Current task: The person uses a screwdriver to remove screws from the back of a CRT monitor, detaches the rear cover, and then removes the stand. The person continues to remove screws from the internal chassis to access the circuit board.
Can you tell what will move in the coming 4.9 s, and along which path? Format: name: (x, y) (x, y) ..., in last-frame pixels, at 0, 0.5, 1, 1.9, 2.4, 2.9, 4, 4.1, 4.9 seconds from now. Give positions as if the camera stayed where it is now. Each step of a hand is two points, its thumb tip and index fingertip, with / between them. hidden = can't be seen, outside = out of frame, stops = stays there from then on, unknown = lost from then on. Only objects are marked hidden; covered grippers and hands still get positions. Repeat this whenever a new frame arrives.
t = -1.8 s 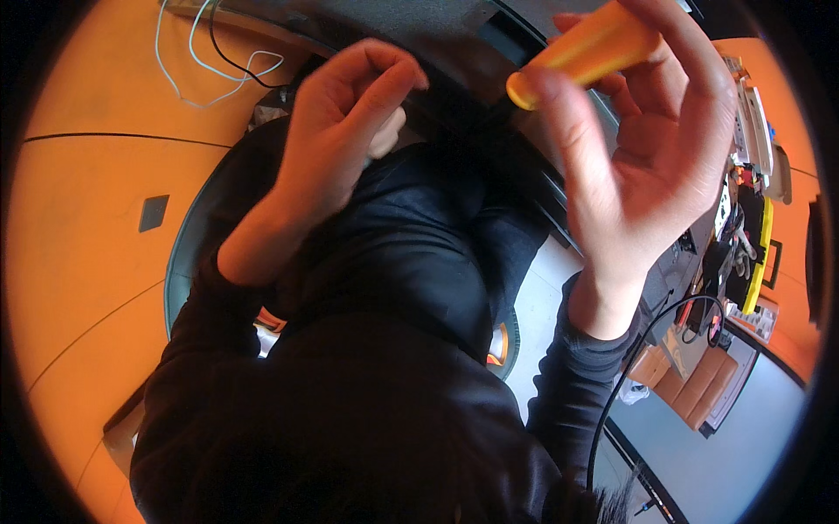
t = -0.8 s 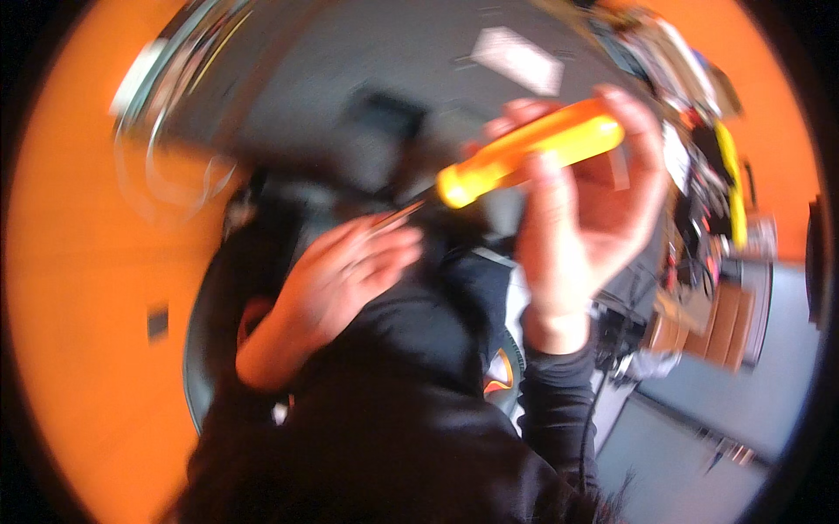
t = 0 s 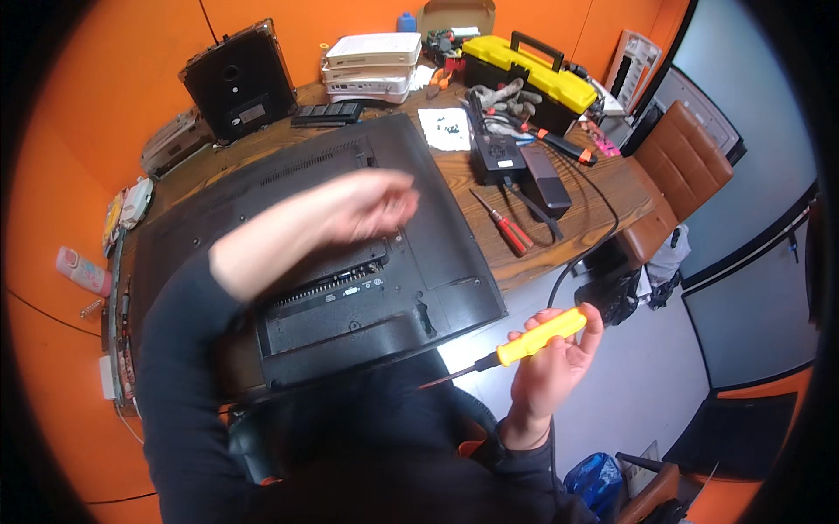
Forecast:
yellow-handled screwdriver: (518, 347) (524, 340) (509, 347) (309, 407) (237, 408) (233, 421) (467, 385) (490, 381) (505, 369)
left hand: (403, 181)/(410, 198) (421, 88)/(420, 109) (385, 104)/(391, 120) (220, 412)/(204, 395) (191, 423)/(178, 412) (196, 433)/(205, 419) (307, 399)/(291, 362) (316, 390)/(304, 351) (366, 363)/(349, 322)
right hand: (557, 337)/(584, 302) (552, 333)/(576, 303) (537, 342)/(564, 310) (321, 405)/(326, 376) (241, 420)/(244, 400) (231, 440)/(246, 407) (446, 407)/(464, 372) (471, 400)/(493, 367) (516, 385)/(519, 360)

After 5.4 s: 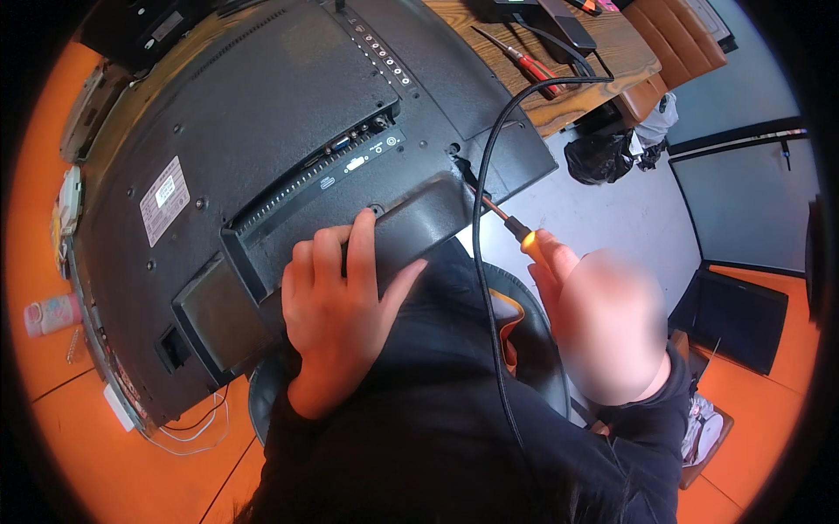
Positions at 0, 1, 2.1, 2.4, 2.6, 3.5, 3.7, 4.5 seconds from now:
yellow-handled screwdriver: (527, 240) (548, 181) (529, 226) (576, 250) (578, 245) (549, 180) (469, 157) (454, 218)
black plastic monitor rear cover: (275, 164) (275, 164) (259, 169) (254, 160) (259, 150) (242, 191) stops
left hand: (404, 262)/(365, 210) (404, 263)/(367, 212) (391, 272)/(360, 222) (385, 294)/(342, 233) (391, 292)/(352, 233) (438, 274)/(397, 218) (373, 346)/(341, 309) (218, 393)/(156, 374)
right hand: (556, 275)/(549, 237) (561, 180)/(552, 176) (550, 241)/(541, 216) (595, 282)/(601, 244) (597, 279)/(609, 242) (533, 193)/(515, 172) (443, 215)/(417, 163) (456, 244)/(412, 209)

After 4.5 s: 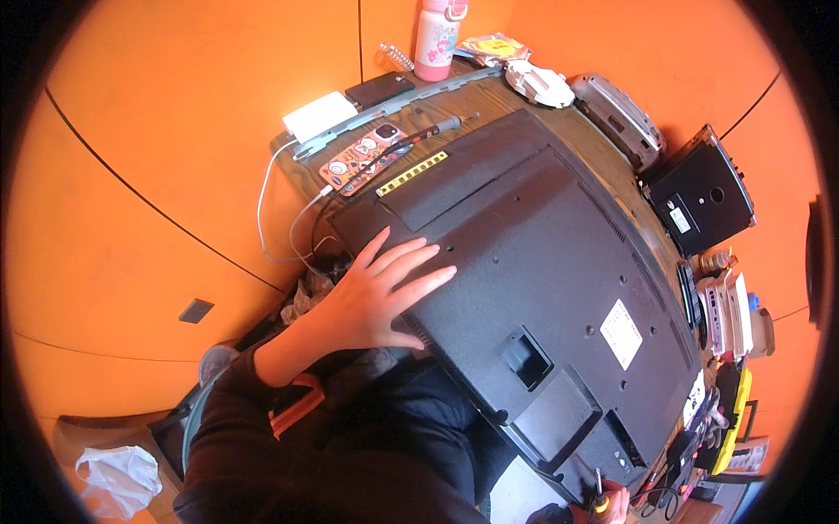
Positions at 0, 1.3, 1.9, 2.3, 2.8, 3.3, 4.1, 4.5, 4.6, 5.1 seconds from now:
yellow-handled screwdriver: (600, 500) (621, 516) (637, 518) outside hidden hidden hidden hidden hidden hidden
black plastic monitor rear cover: (557, 308) (547, 319) (541, 319) (525, 349) (527, 362) (530, 365) (528, 369) (533, 367) (538, 367) (534, 354)
left hand: (421, 345)/(449, 269) (405, 350)/(417, 294) (395, 352)/(401, 299) (362, 370)/(367, 366) (367, 388)/(379, 388) (366, 393)/(379, 396) (364, 393)/(377, 396) (367, 396)/(383, 398) (370, 397)/(387, 397) (277, 304)/(291, 285)
right hand: (581, 504)/(602, 482) (595, 513)/(636, 487) (631, 513)/(630, 509) outside/(639, 523) outside/(627, 522) outside outside outside/(621, 521) (619, 520)/(624, 516) (630, 507)/(634, 502)

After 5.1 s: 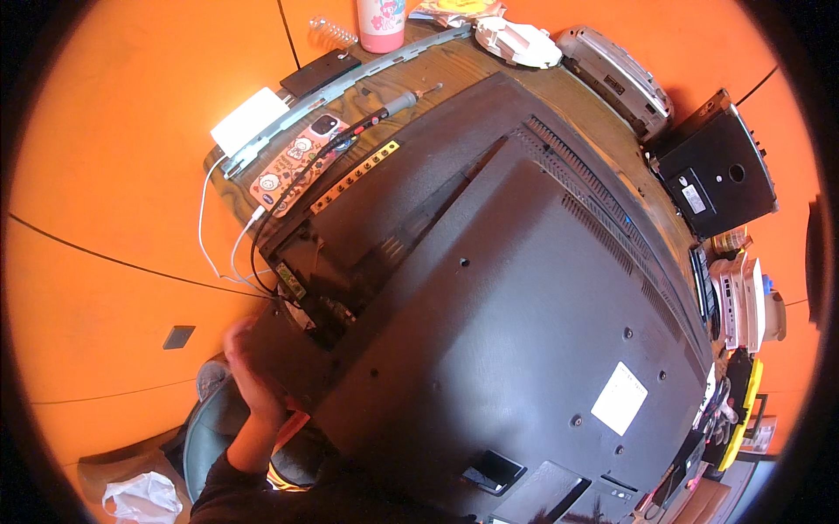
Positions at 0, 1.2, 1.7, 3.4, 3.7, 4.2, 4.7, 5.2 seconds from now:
yellow-handled screwdriver: hidden outside outside hidden hidden outside (610, 520) (617, 504)
black plastic monitor rear cover: (531, 354) (608, 413) (697, 464) hidden outside outside (582, 501) (589, 494)
left hand: (231, 347)/(247, 317) (229, 263)/(262, 239) (159, 247)/(179, 161) unknown
right hand: (635, 508)/(639, 501) outside (690, 520)/(689, 510) unknown

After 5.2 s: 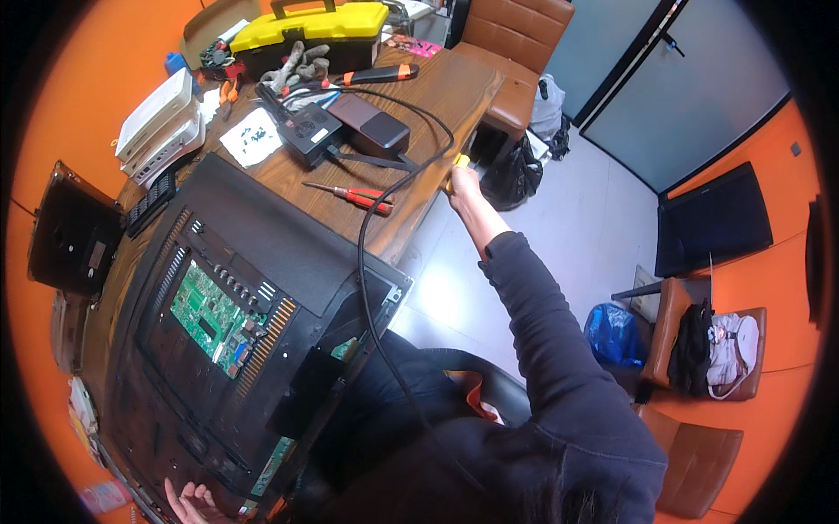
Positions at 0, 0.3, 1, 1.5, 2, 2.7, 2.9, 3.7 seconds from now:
yellow-handled screwdriver: (461, 161) (464, 169) (524, 210) (634, 281) (631, 297) (603, 265) (643, 262) (634, 150)
black plastic monitor rear cover: (445, 209) (431, 211) (459, 240) (569, 296) (564, 308) (541, 273) (561, 262) (579, 93)
left hand: (174, 486)/(157, 468) (187, 485)/(163, 469) (190, 494)/(167, 475) (192, 472)/(170, 451) (220, 502)/(196, 476) (263, 489)/(251, 459) (243, 408)/(242, 363) (145, 511)/(131, 495)
right hand: (446, 164)/(444, 163) (447, 172)/(447, 174) (498, 210)/(507, 211) (608, 276)/(616, 279) (606, 295)/(613, 295) (577, 272)/(588, 264) (619, 263)/(630, 252) (625, 129)/(627, 134)

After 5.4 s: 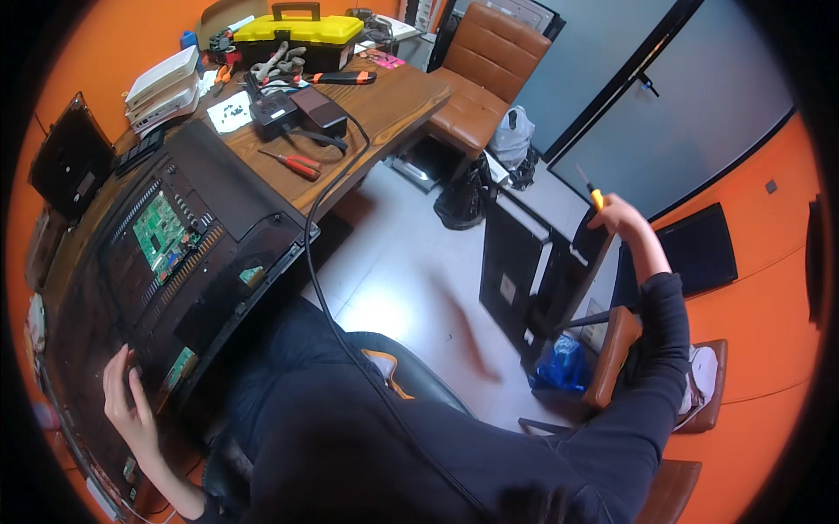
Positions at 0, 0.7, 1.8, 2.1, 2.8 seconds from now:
yellow-handled screwdriver: (596, 198) (605, 105) (507, 134) (510, 125) (529, 178)
black plastic monitor rear cover: (537, 275) (520, 67) (451, 82) (457, 89) (483, 105)
left hand: (127, 371)/(124, 348) (143, 395)/(141, 378) (355, 201)/(364, 159) (332, 199)/(360, 160) (330, 199)/(364, 158)
right hand: (591, 223)/(599, 211) (594, 112)/(601, 98) (498, 119)/(503, 132) (510, 107)/(511, 113) (532, 161)/(528, 158)

